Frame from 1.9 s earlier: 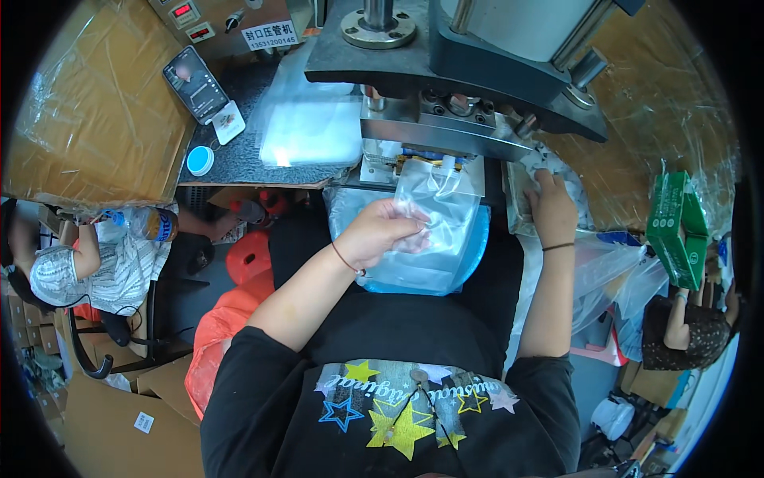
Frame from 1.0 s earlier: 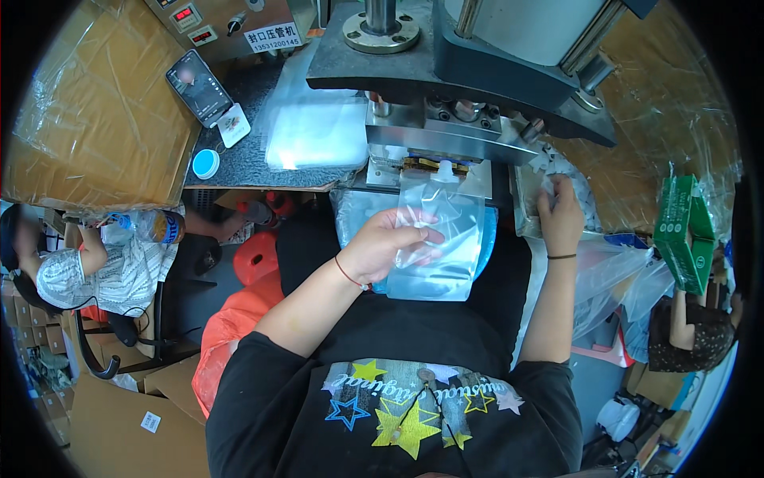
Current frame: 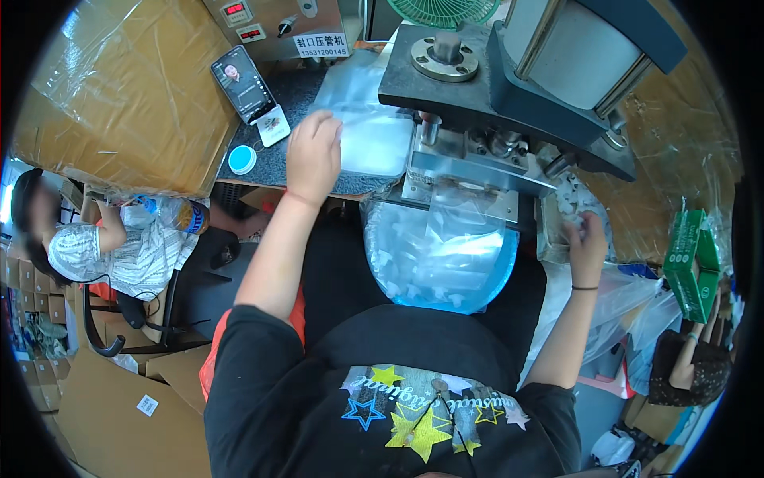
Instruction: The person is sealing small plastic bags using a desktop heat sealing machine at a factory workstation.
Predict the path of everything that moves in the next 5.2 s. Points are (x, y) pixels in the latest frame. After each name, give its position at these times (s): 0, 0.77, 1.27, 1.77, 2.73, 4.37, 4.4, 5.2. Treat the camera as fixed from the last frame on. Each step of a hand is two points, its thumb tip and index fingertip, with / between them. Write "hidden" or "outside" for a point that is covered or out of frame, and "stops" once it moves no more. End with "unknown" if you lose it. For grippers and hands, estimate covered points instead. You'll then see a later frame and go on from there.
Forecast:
clear spout pouch: hidden (492, 283) (463, 244) (466, 236) hidden hidden hidden hidden
clear spout pouch: hidden hidden hidden hidden (403, 184) (455, 251) (457, 245) hidden
small white plastic spout: (575, 222) (524, 202) (479, 187) hidden hidden hidden hidden hidden
left hand: (337, 136)/(340, 126) (466, 276)/(471, 283) (454, 226)/(458, 229) (439, 201)/(427, 192) (370, 201)/(376, 191) (439, 230)/(447, 232) (432, 226)/(439, 230) (375, 230)/(371, 236)
right hand: (569, 227)/(579, 217) (506, 248)/(508, 243) (585, 315)/(587, 317) (578, 325)/(581, 322) (574, 338)/(582, 345) (452, 307)/(452, 299) (441, 297)/(439, 287) (513, 281)/(511, 275)

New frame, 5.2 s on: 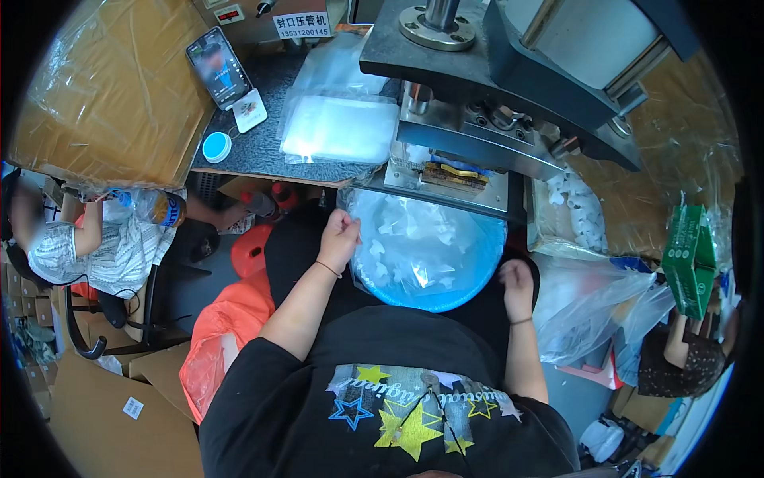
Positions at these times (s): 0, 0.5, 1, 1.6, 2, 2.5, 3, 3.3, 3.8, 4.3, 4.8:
clear plastic bag filled with pouches: (418, 249) (410, 244) (403, 257) (396, 253) (396, 252) (405, 250) (404, 261) (407, 256) (405, 261) (423, 266) (566, 425)
left hand: (359, 219)/(354, 225) (383, 266)/(370, 264) (461, 310)/(458, 305) (444, 274)/(443, 255) (432, 280)/(437, 279) (424, 278)/(421, 269) (439, 281)/(440, 275) (431, 271)/(433, 274) (425, 275)/(427, 273) (406, 281)/(406, 274) (343, 209)/(345, 208)
right hand: (501, 273)/(499, 267) (497, 236)/(488, 235) (478, 275)/(478, 273) (445, 266)/(444, 266) (431, 284)/(431, 273) (441, 252)/(439, 266) (439, 278)/(444, 277) (436, 282)/(437, 273) (431, 274)/(424, 263) (426, 274)/(429, 269) (486, 348)/(500, 338)

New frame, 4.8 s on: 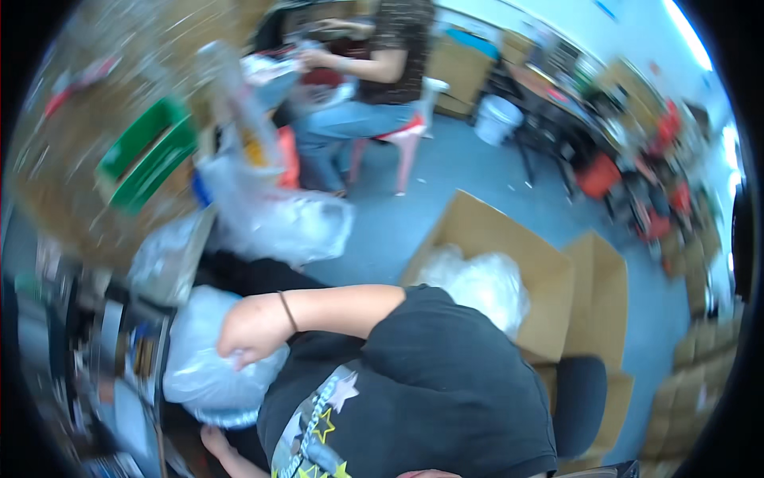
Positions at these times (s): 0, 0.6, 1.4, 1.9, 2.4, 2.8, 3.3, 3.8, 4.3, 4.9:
clear plastic bag filled with pouches: (221, 353) (564, 240) hidden hidden hidden hidden hidden hidden hidden hidden
clear plastic liner bag: (203, 420) (203, 420) (215, 379) (221, 386) (237, 367) (239, 373) (232, 376) (227, 365) (203, 393) (203, 393)
blue plastic basin: (224, 400) (224, 400) (226, 357) (230, 361) (230, 361) (230, 361) (227, 369) (222, 356) (217, 361) (213, 363)
stack of flat clear pouches: (126, 416) (126, 416) (126, 416) (126, 416) (126, 416) (126, 416) (126, 416) (126, 416) (129, 406) (104, 380)
left hand: (212, 416)/(213, 413) (196, 302)/(195, 308) (250, 393)/(235, 396) (255, 375)/(250, 373) (187, 349)/(175, 343) (195, 396)/(190, 393) (248, 432)/(248, 430) (249, 417)/(249, 414) (144, 431)/(124, 441) (111, 407)/(103, 405)
right hand: (248, 363)/(243, 348) (506, 205)/(516, 201) (219, 367)/(215, 362) (227, 336)/(224, 334) (232, 272)/(221, 269) (266, 290)/(260, 284) (298, 340)/(289, 345) (283, 365)/(268, 362) (286, 353)/(288, 347) (283, 350)/(288, 346)

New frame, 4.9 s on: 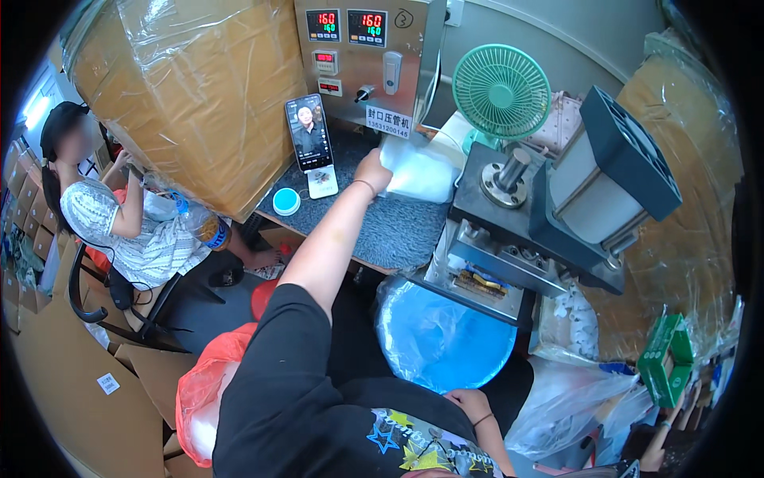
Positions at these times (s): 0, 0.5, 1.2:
left hand: (387, 170)/(386, 155) (319, 319)/(326, 299) (243, 432)/(209, 427)
right hand: (445, 398)/(445, 399) (455, 395)/(451, 393) (380, 376)/(382, 373)

